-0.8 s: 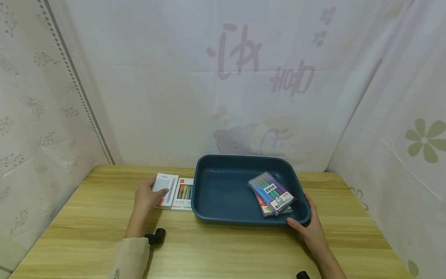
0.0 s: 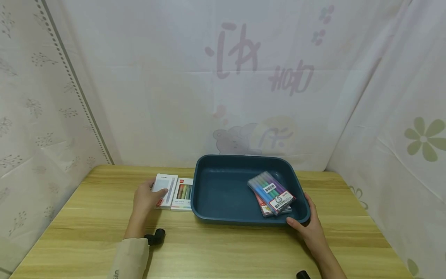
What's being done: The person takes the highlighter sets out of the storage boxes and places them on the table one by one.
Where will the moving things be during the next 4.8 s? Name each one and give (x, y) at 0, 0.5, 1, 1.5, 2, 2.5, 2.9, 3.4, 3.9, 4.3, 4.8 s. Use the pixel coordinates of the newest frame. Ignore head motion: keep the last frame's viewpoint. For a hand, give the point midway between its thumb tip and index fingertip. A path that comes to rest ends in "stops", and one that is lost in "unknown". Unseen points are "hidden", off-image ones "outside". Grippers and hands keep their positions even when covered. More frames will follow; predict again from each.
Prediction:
left hand: (167, 186) (168, 184) (172, 177) (189, 173) (226, 174) (252, 177) (260, 175) (258, 176) (260, 181) stops

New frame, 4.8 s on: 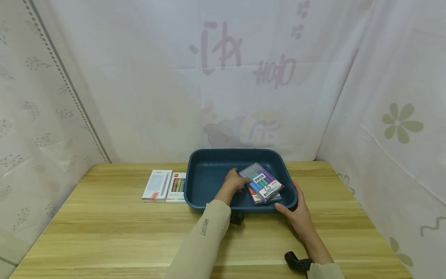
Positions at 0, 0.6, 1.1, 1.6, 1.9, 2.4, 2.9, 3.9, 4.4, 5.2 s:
blue, green and purple highlighter pack: (261, 181) (256, 180) (253, 176) (247, 171) (243, 169) (233, 169) (213, 169) (161, 169) (147, 168) (125, 174)
left hand: (252, 174) (249, 172) (248, 166) (243, 160) (237, 157) (224, 155) (203, 154) (148, 158) (134, 157) (115, 162)

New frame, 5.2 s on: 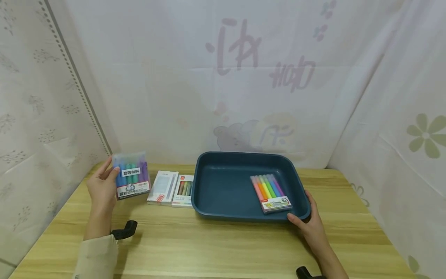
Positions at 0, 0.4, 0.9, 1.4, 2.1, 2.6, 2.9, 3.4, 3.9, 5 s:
blue, green and purple highlighter pack: (131, 175) (130, 180) (135, 182) (136, 184) (138, 186) (139, 187) (139, 187) (139, 188) (138, 188) (137, 192)
left hand: (121, 162) (122, 165) (128, 169) (134, 173) (138, 176) (139, 177) (138, 178) (140, 178) (138, 178) (169, 163)

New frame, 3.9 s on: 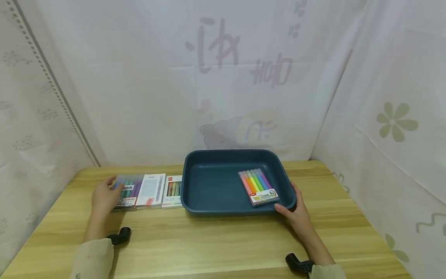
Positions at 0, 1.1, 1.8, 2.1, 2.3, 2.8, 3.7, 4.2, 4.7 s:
left hand: (125, 181) (157, 163) (198, 162) (218, 162) (228, 163) (244, 171) (252, 175) (249, 172) (252, 175)

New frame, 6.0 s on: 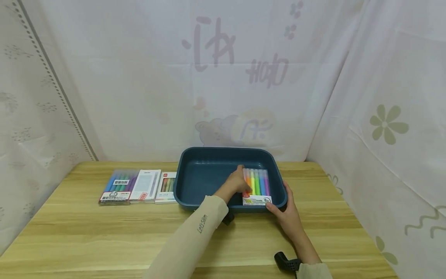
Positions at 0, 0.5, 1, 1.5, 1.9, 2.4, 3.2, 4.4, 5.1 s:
neon rainbow highlighter pack: (256, 187) (258, 185) (263, 184) (257, 180) (251, 177) (240, 176) (203, 173) (151, 164) (142, 167)
left hand: (256, 179) (258, 176) (265, 171) (259, 166) (251, 163) (237, 161) (194, 163) (138, 157) (134, 162)

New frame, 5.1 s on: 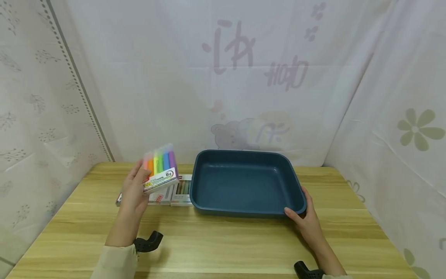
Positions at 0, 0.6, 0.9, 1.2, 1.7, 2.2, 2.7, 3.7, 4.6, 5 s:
neon rainbow highlighter pack: (160, 168) (144, 167) (134, 169) (126, 171) (115, 176) (107, 178) (100, 180) (108, 186) stops
left hand: (151, 163) (134, 165) (125, 166) (117, 168) (105, 172) (100, 174) (91, 174) (100, 181) (105, 184) (106, 183)

